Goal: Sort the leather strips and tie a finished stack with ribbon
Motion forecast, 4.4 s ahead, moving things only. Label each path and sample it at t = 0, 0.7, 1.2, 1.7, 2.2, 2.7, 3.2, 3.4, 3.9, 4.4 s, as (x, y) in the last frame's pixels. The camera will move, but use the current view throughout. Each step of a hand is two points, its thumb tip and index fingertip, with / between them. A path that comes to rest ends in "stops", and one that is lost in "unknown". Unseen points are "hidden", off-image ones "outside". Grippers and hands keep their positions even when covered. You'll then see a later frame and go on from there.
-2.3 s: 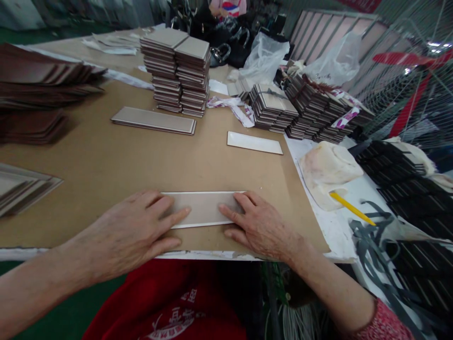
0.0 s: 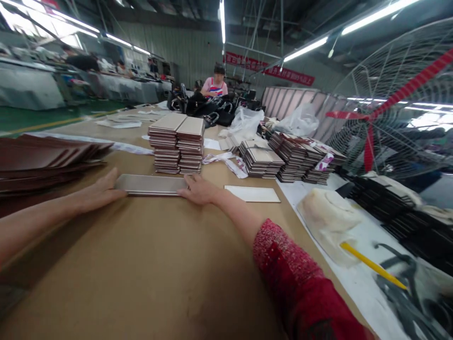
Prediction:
white leather strip with dark edge: (253, 194) (233, 217) (187, 319) (189, 322) outside stops
plain beige strip: outside outside hidden hidden outside outside (222, 262) (206, 287) (187, 310) (183, 312)
right hand: (181, 190)/(187, 177) (244, 232)/(241, 210) (206, 314)/(203, 296) outside outside (231, 330)/(207, 284) (276, 291)/(262, 255) (264, 298)/(246, 266) (252, 298)/(231, 272) (249, 300)/(228, 274)

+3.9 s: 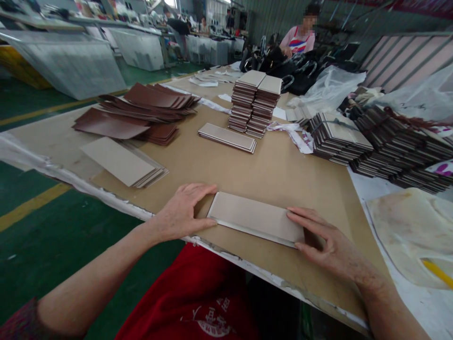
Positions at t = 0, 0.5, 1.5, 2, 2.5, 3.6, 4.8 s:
plain beige strip: (255, 216) (251, 216) (252, 216) (265, 219) (265, 220) (267, 219) (257, 290)
left hand: (215, 221)/(216, 189) (214, 217)/(217, 190) (215, 217)/(221, 199) (216, 217)/(223, 202) (216, 219)/(223, 203) (237, 253)/(242, 213) (170, 244)/(206, 236)
right hand: (299, 239)/(286, 215) (295, 240)/(282, 215) (294, 242)/(281, 215) (297, 248)/(285, 220) (297, 249)/(284, 222) (269, 255)/(271, 222) (317, 306)/(302, 286)

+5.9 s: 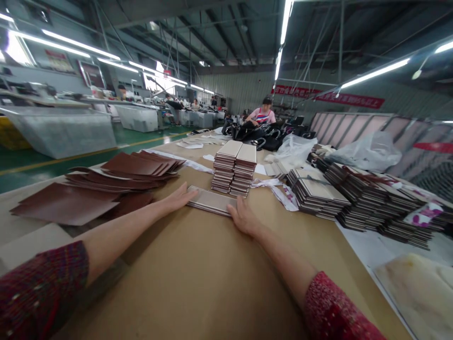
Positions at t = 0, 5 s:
white and purple fabric ribbon: (275, 185) (274, 167)

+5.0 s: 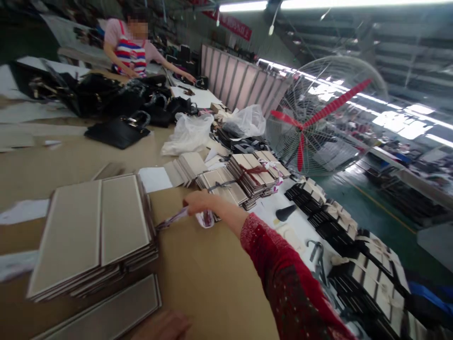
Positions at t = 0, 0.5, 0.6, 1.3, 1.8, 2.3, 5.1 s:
white and purple fabric ribbon: (178, 215) (182, 204) (181, 202) (168, 187) (159, 189) (109, 185) (92, 224)
right hand: (191, 213)/(187, 209) (200, 193)/(199, 195) (200, 189)/(202, 192) (171, 169)/(171, 166) (162, 164)/(164, 163) (78, 157)/(80, 160) (32, 209)/(39, 212)

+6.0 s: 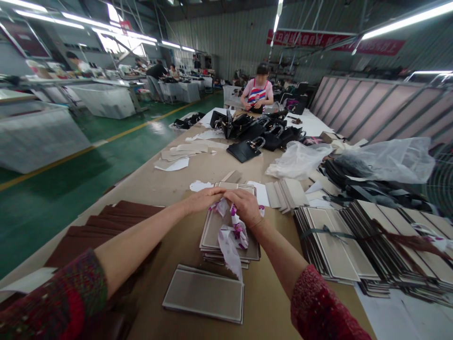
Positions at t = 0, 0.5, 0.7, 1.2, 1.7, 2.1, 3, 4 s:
white and purple fabric ribbon: (236, 223) (237, 224) (238, 228) (235, 212) (247, 210) (247, 212) (242, 213) (238, 209)
left hand: (225, 195)/(231, 193) (223, 203)/(226, 201) (220, 201)/(219, 199) (210, 204)/(209, 207) (220, 194)/(220, 199) (232, 188)/(224, 196) (228, 191)/(220, 198) (233, 201)/(225, 210)
right hand: (228, 200)/(223, 199) (227, 202)/(223, 200) (230, 205)/(225, 199) (249, 214)/(258, 223) (296, 196)/(289, 200) (287, 192)/(283, 203) (285, 196)/(281, 208) unknown

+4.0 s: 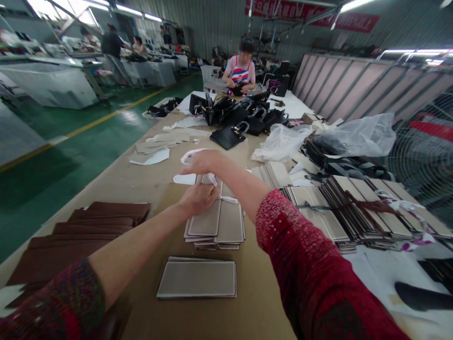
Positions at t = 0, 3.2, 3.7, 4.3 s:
white and purple fabric ribbon: (224, 196) (213, 198) (215, 200) (218, 201)
left hand: (217, 188)/(211, 198) (208, 198)/(210, 200) (215, 197)/(212, 198) (214, 193)/(216, 191)

